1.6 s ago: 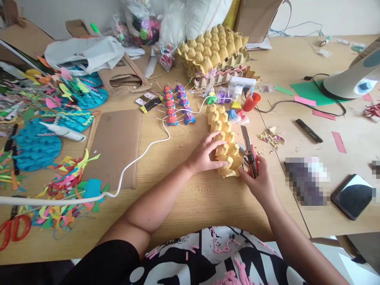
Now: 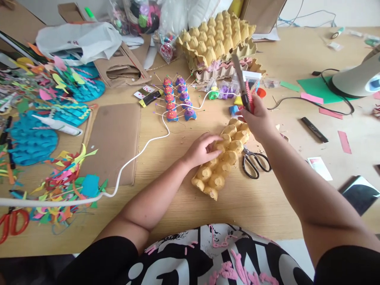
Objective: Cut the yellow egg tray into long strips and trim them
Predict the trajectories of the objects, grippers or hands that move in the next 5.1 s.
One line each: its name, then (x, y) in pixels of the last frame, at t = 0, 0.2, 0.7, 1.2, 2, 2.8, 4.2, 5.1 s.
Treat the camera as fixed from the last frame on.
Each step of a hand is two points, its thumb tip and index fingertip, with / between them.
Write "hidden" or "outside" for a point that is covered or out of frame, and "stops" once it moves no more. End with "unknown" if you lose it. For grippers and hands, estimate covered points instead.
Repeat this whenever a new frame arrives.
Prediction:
yellow two-row egg tray strip: (221, 158) (223, 160) (225, 156) (227, 157) (227, 155) (228, 155) (228, 154) (226, 150)
red and black utility knife: hidden (270, 101) (246, 102) (235, 139) (232, 135) (230, 149) (233, 149) (236, 156)

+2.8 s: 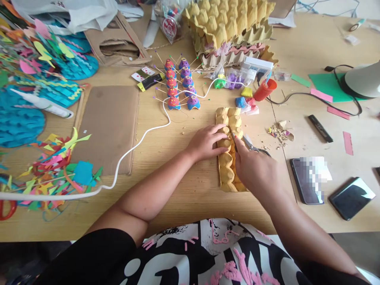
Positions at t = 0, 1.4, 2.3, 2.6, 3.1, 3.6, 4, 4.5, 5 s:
yellow two-row egg tray strip: (231, 149) (231, 148) (230, 144) (230, 144) (229, 144) (230, 143) (231, 143) (229, 141) (228, 140)
red and black utility knife: (235, 142) (238, 143) (241, 151) (241, 148) (241, 156) (242, 167) (243, 166) (244, 168) (242, 163)
left hand: (228, 150)/(227, 140) (226, 147)/(227, 139) (225, 144)/(226, 134) (226, 144)/(226, 135) (225, 144)/(225, 134) (226, 155)/(228, 139) (228, 154)/(227, 149) (228, 154)/(226, 146) (228, 154)/(226, 146)
right hand: (241, 153)/(239, 137) (245, 152)/(241, 140) (247, 154)/(239, 146) (248, 151)/(240, 147) (247, 167)/(242, 150) (254, 181)/(246, 160) (255, 180)/(245, 160) (257, 179)/(246, 157) (256, 172)/(244, 156)

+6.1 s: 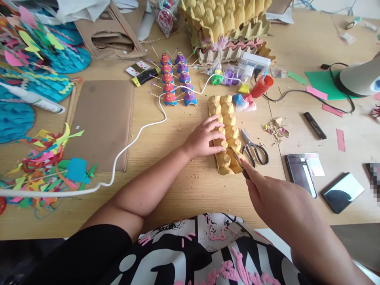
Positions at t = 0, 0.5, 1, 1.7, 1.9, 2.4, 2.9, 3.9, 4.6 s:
red and black utility knife: (243, 169) (247, 175) (246, 175) (247, 174) (243, 170) (246, 177) (267, 145) (261, 111) (266, 122)
right hand: (253, 182)/(245, 160) (255, 183)/(244, 165) (258, 185)/(246, 165) (255, 181)/(244, 163) (254, 179)/(245, 163) (258, 189)/(247, 166) (275, 160)/(270, 139) (258, 121)/(260, 111) (242, 123)/(241, 114)

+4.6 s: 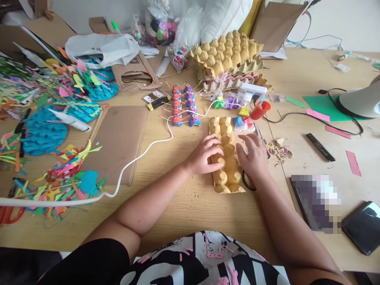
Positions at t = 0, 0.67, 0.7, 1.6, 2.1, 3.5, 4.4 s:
left hand: (221, 163)/(222, 155) (217, 149)/(213, 140) (217, 149)/(213, 139) (216, 143)/(211, 143) (214, 144)/(212, 145) (221, 149)/(219, 132) (219, 150)/(217, 139)
right hand: (240, 144)/(240, 135) (226, 149)/(228, 136) (226, 149)/(228, 136) (235, 144)/(235, 134) (234, 145)/(234, 135) (242, 142)/(243, 131) (228, 150)/(224, 142)

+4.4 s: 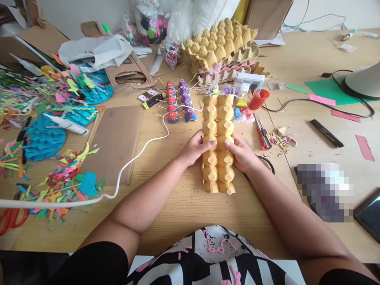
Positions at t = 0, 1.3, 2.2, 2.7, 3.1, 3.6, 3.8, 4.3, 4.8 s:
yellow two-row egg tray strip: (218, 143) (218, 145) (218, 155) (217, 158) stops
right hand: (224, 141)/(221, 134) (224, 142)/(219, 136) (229, 134)/(224, 133) (225, 136)/(221, 133) stops

